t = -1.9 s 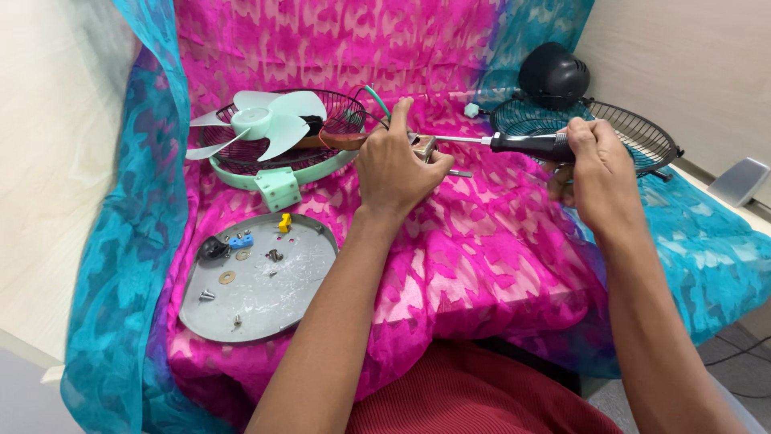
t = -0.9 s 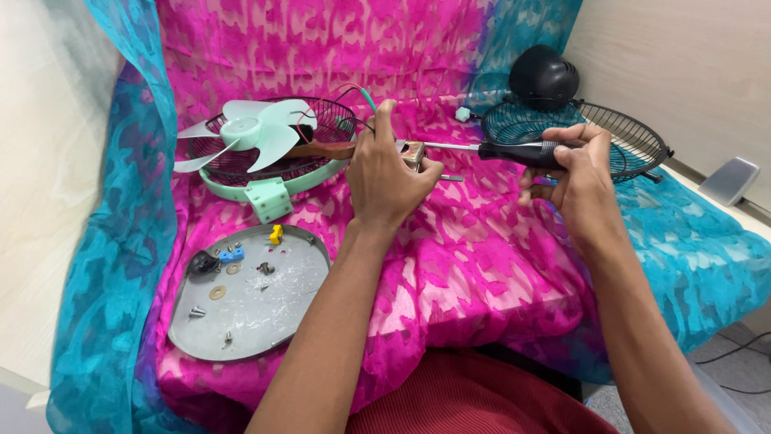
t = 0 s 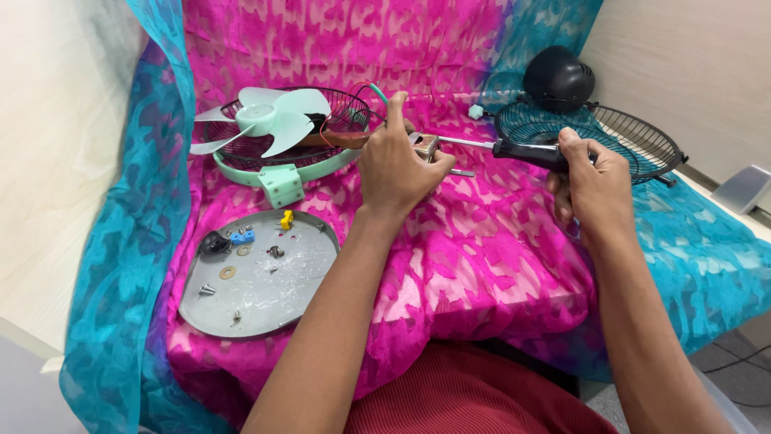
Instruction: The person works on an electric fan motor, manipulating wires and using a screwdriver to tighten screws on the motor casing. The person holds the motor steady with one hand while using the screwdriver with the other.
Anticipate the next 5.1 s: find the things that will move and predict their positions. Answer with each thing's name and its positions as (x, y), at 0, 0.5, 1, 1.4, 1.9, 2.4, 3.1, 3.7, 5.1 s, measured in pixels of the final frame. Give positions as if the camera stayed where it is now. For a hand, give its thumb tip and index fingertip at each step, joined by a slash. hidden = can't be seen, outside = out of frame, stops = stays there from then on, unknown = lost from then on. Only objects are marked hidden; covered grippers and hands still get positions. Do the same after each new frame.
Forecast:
black-handled screwdriver: (502, 148) (500, 147) (500, 131) (500, 139) (498, 143) (498, 152) (496, 144) (496, 157) (497, 145)
left hand: (438, 151)/(397, 91) (435, 152)/(397, 95) (436, 146)/(398, 84) (438, 149)/(404, 93) (434, 147)/(406, 97) (436, 153)/(417, 125) (435, 147)/(423, 127) (433, 148)/(422, 134) (433, 151)/(419, 122)
right hand: (566, 133)/(554, 155) (574, 126)/(557, 144) (568, 108)/(564, 129) (570, 127)/(557, 122) (568, 118)/(557, 155) (535, 174)/(527, 141) (532, 148)/(521, 140) (523, 180)/(515, 151) (540, 162)/(531, 143)

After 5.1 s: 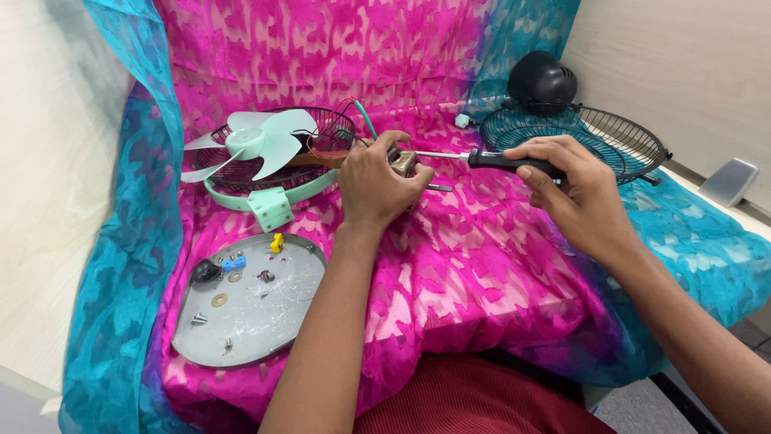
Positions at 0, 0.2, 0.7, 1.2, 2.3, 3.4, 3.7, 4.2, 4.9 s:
black-handled screwdriver: (478, 158) (478, 156) (480, 154) (475, 161) (475, 159) (477, 170) (488, 165) (512, 166) (502, 179)
left hand: (418, 166)/(403, 139) (419, 166)/(405, 140) (417, 166)/(409, 147) (421, 169)/(402, 141) (416, 171)/(403, 152) (420, 173)/(409, 149) (422, 176)/(413, 150) (423, 176)/(407, 146) (417, 201)/(353, 179)
right hand: (521, 172)/(511, 154) (515, 166)/(509, 142) (514, 151)/(502, 139) (502, 189)/(482, 153) (497, 162)/(483, 154) (485, 169)/(483, 181) (499, 172)/(496, 166) (517, 183)/(524, 151) (510, 196)/(513, 165)

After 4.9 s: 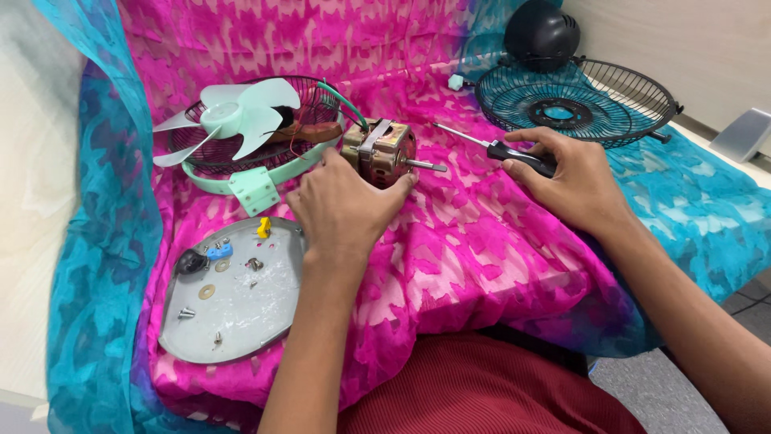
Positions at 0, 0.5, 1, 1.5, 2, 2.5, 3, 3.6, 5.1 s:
metal fan motor with wires: (378, 151) (393, 136) (401, 147) (391, 155) (392, 151) (390, 150) (388, 150) stops
black-handled screwdriver: (498, 149) (500, 143) (500, 133) (485, 167) (472, 180) (454, 179) (455, 181) (460, 185) (426, 217)
left hand: (405, 178)/(332, 157) (417, 147)/(362, 121) (426, 156)/(376, 125) (407, 175)/(374, 146) (408, 169)/(365, 143) (400, 166)/(357, 133) (399, 168)/(357, 133) (403, 170)/(359, 135) (403, 164)/(361, 146)
right hand: (507, 168)/(509, 133) (509, 161)/(514, 130) (509, 149)/(519, 125) (506, 182)/(511, 165) (493, 188)/(496, 189) (494, 200)/(502, 187) (488, 206)/(498, 180) (487, 210)/(491, 179) (438, 228)/(446, 267)

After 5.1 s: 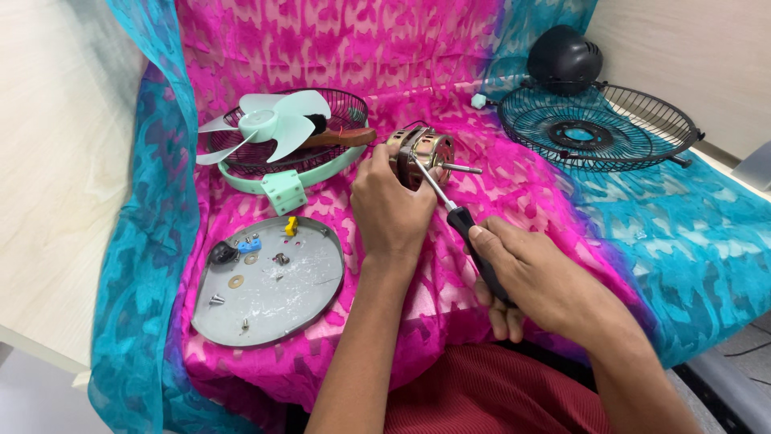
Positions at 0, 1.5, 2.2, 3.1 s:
black-handled screwdriver: (459, 218) (485, 185) (493, 188) (533, 174)
left hand: (437, 169)/(398, 151) (442, 181)/(402, 155) (438, 190)/(400, 148) (452, 172)/(404, 143)
right hand: (471, 229)/(476, 267) (500, 207)/(496, 169) (509, 202)/(499, 188) (551, 194)/(548, 164)

